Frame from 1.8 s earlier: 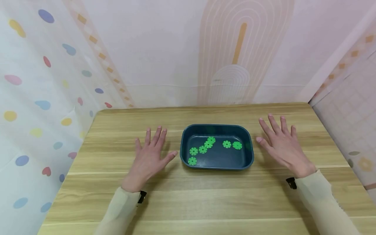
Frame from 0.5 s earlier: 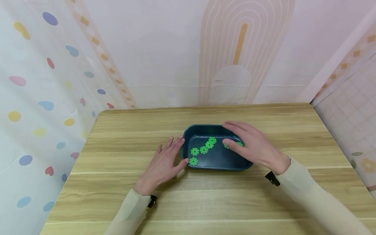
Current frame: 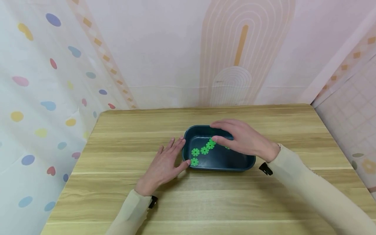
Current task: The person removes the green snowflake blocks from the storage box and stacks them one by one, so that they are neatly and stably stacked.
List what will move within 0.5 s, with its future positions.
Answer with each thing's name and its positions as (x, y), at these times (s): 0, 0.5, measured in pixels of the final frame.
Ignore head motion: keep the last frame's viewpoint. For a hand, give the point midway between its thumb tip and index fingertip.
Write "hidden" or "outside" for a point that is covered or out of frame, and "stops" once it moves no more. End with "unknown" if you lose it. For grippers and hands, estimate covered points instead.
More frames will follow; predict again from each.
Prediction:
right hand: (203, 133) (191, 136)

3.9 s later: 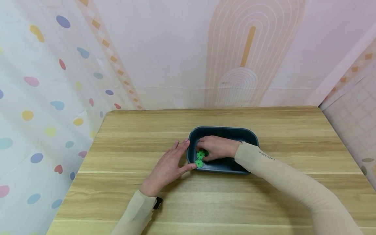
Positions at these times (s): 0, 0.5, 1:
green snowflake block: (200, 155) (201, 152) (203, 147)
right hand: (191, 155) (191, 153) (193, 147)

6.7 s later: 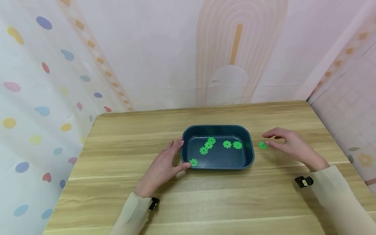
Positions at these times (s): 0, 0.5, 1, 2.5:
right hand: (254, 139) (243, 141) (226, 144) (187, 147)

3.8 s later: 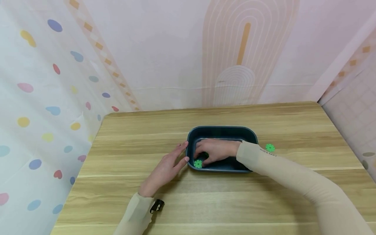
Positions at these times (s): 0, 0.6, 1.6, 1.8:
green snowflake block: (198, 164) (199, 164) (201, 154) (202, 150)
right hand: (190, 162) (189, 164) (191, 154) (193, 150)

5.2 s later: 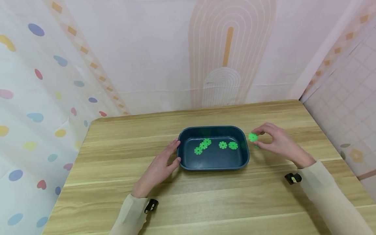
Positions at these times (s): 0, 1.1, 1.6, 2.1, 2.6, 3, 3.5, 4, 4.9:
green snowflake block: (253, 137) (259, 143) stops
right hand: (244, 139) (250, 143) stops

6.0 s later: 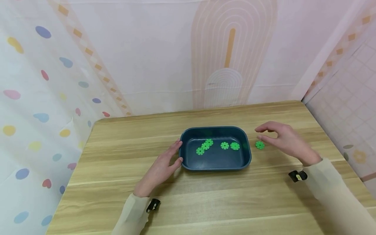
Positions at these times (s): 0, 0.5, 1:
right hand: (248, 134) (232, 134) (215, 133)

